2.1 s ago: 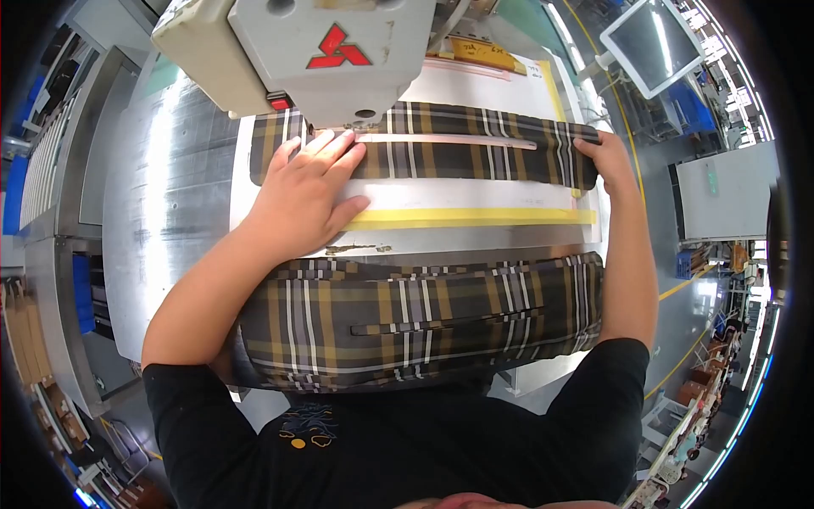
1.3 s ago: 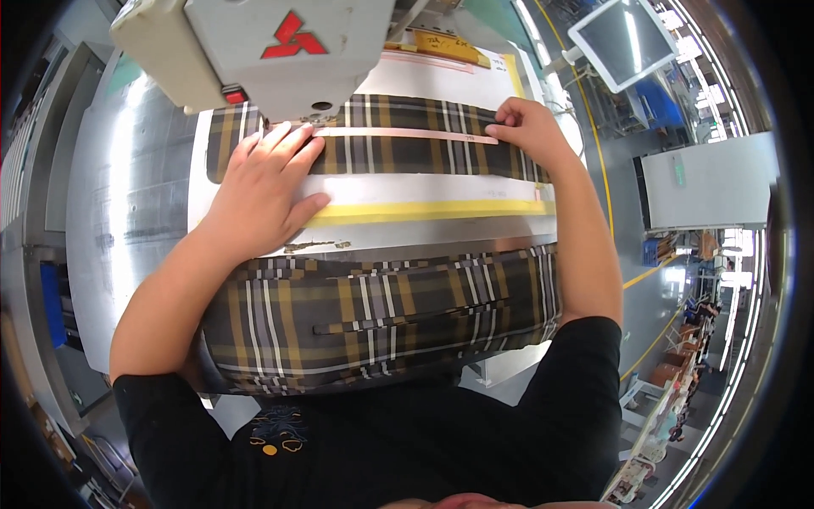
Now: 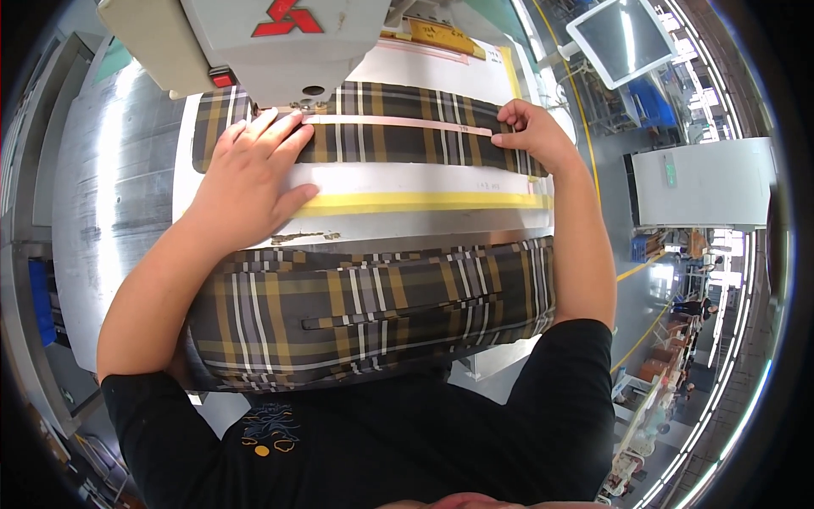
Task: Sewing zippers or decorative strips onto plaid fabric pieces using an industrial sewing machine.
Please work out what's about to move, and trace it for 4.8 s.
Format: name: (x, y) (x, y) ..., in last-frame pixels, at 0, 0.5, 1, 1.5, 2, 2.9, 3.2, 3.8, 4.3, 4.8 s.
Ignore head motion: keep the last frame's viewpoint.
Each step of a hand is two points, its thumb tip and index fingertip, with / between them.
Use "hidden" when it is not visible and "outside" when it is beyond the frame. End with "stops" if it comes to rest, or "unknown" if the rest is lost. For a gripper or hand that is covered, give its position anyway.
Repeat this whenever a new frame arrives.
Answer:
plaid fabric piece with slot: (382, 130) (381, 129) (385, 128) (378, 127) (372, 135) (358, 123) (369, 120) (367, 123) (370, 125) (369, 119)
right hand: (494, 142)/(500, 125) (493, 136)/(500, 120) (495, 142)/(499, 122) (483, 126)/(496, 113) (347, 118)/(354, 85) (351, 150)/(341, 129) (342, 150)/(334, 129) (346, 149)/(337, 129) (355, 151)/(341, 127) (357, 139)/(347, 118)

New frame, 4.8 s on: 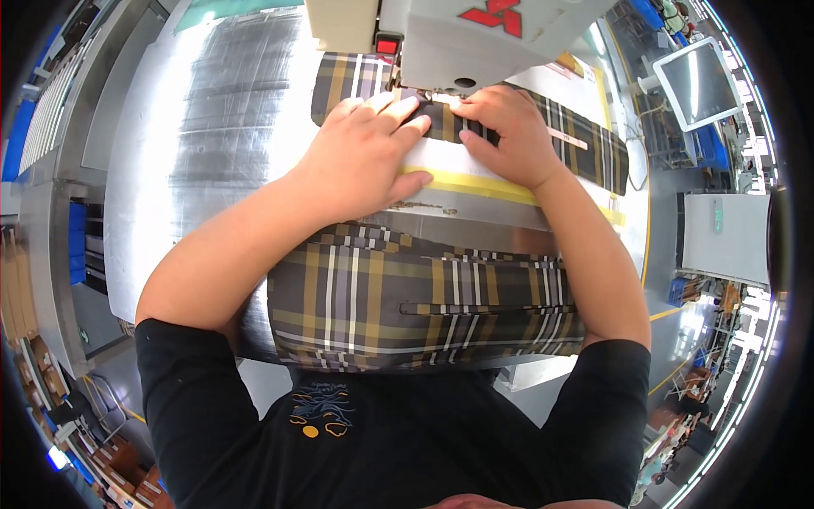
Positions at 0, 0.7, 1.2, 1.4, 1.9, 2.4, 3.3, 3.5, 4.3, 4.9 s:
plaid fabric piece with slot: (483, 117) (477, 114) (402, 107) (368, 102) (331, 106) (332, 104) (332, 104) (332, 106) (326, 102) (357, 99)
left hand: (422, 175)/(418, 119) (423, 177)/(408, 119) (421, 171)/(409, 117) (417, 172)/(408, 120) (413, 174)/(402, 120) (412, 172)/(392, 118) (415, 173)/(399, 111) (411, 174)/(394, 115) (411, 163)/(396, 107) (403, 166)/(404, 104)
right hand: (466, 134)/(459, 111) (479, 132)/(468, 112) (526, 141)/(517, 126) (503, 143)/(490, 122) (460, 146)/(449, 122) (456, 145)/(453, 123) (460, 148)/(454, 122) (456, 146)/(453, 121) (464, 141)/(456, 116) (518, 165)/(513, 132)

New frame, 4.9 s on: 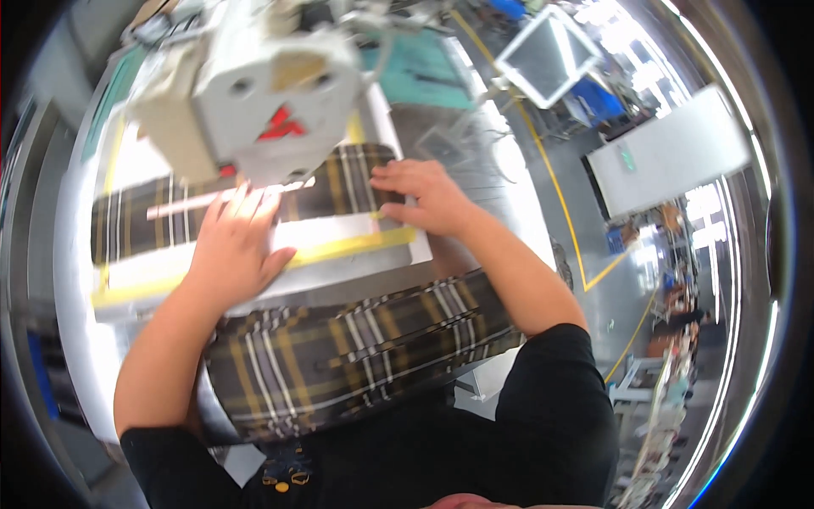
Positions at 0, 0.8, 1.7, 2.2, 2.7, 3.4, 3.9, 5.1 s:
plaid fabric piece with slot: (235, 204) (360, 191) (434, 323) hidden hidden hidden hidden hidden
stack of plaid fabric pieces: (375, 350) (375, 350) (375, 350) (404, 336) (359, 345) (251, 408) (194, 464) hidden
left hand: (286, 251)/(273, 197) (230, 253)/(225, 236) (235, 422)/(231, 406) (223, 389)/(194, 377) (240, 383)/(195, 340) (147, 433)/(104, 399) (117, 472)/(99, 460) (216, 313)/(216, 283)
right hand: (387, 212)/(375, 184) (473, 198)/(467, 182) (529, 300)/(526, 284) (506, 296)/(517, 282) (528, 290)/(526, 275) (474, 312)/(449, 258) (253, 462)/(240, 445) (502, 307)/(498, 303)

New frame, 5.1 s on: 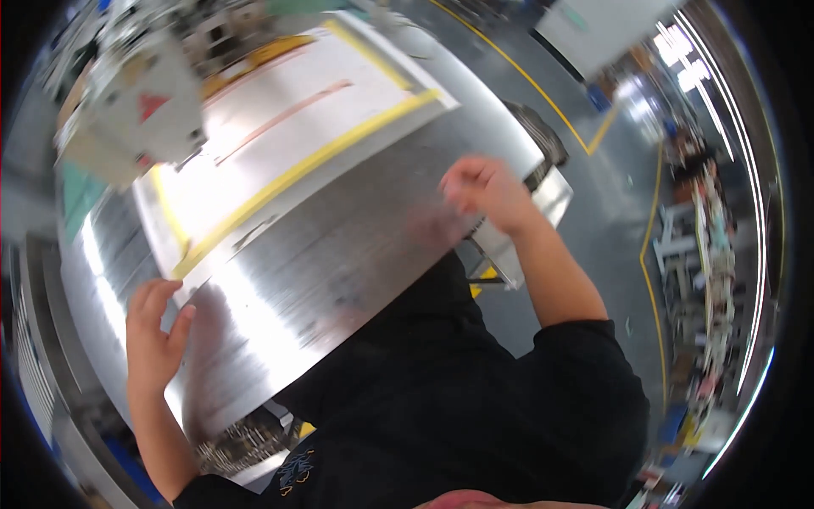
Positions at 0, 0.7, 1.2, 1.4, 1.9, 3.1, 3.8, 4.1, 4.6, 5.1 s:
plaid fabric piece with slot: hidden hidden hidden hidden (529, 136) (302, 217) (284, 173) (276, 166) (281, 146) (276, 150)
left hand: (182, 308)/(171, 283) (229, 247)/(222, 229) (229, 246)/(221, 227) (230, 246)/(222, 227) (235, 247)/(227, 227) (158, 277)/(138, 251) (158, 251)/(140, 231) (152, 248)/(135, 227) (269, 208)/(233, 171) (254, 222)/(218, 183)
right hand: (447, 188)/(443, 186) (455, 246)/(455, 232) (459, 244)/(456, 231) (459, 241)/(457, 232) (539, 162)/(539, 161) (461, 162)/(455, 146) (400, 84)/(390, 70) (390, 75)/(382, 61) (397, 69)/(404, 69) (400, 69)/(410, 71)

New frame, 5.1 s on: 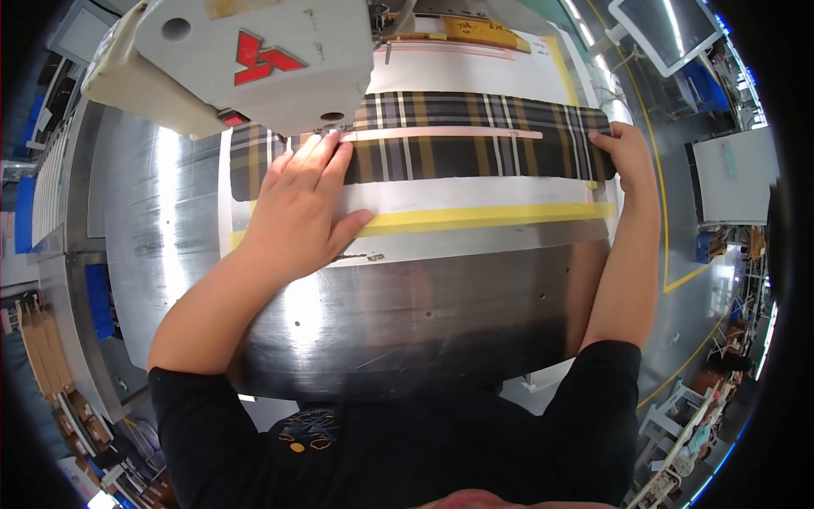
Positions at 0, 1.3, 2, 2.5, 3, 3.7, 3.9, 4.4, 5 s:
plaid fabric piece with slot: (426, 140) (427, 136) (438, 136) (429, 136) (435, 135) (430, 137) (425, 138) (418, 136) (402, 140)
right hand: (591, 134)/(599, 143) (540, 131)/(556, 123) (541, 144)/(552, 131) (539, 146)/(547, 128) (538, 132)/(551, 121) (547, 145)/(553, 126) (545, 138)/(556, 126) (432, 118)/(449, 95) (416, 138)/(420, 115)

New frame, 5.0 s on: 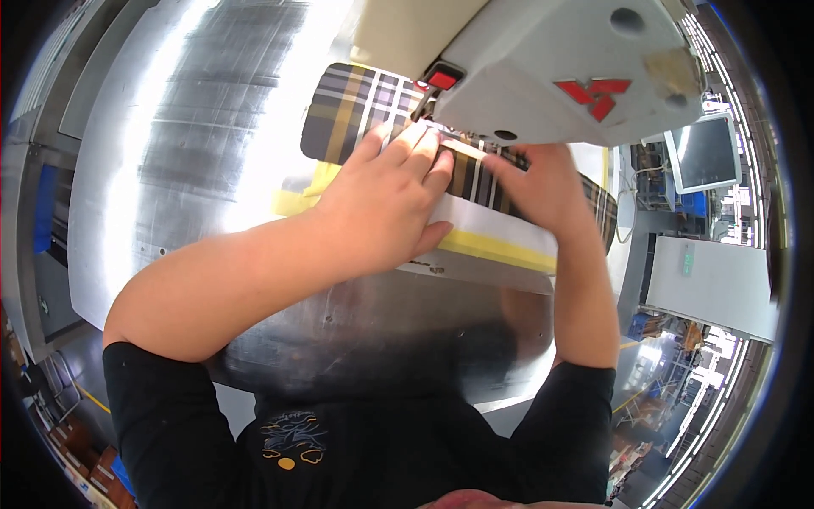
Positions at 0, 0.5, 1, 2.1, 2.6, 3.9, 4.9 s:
plaid fabric piece with slot: (481, 163) (496, 167) (498, 170) (490, 170) (488, 171) (477, 161) (441, 149)
left hand: (437, 224)/(443, 155) (420, 214)/(424, 145) (418, 215)/(421, 148) (418, 223)/(424, 157) (411, 224)/(418, 156) (508, 226)/(518, 174) (482, 220)/(483, 162)
right hand: (490, 166)/(497, 145) (464, 168)/(456, 150) (464, 175)/(452, 155) (476, 183)/(462, 163) (474, 186)/(461, 162) (541, 208)/(535, 190) (518, 202)/(511, 180)

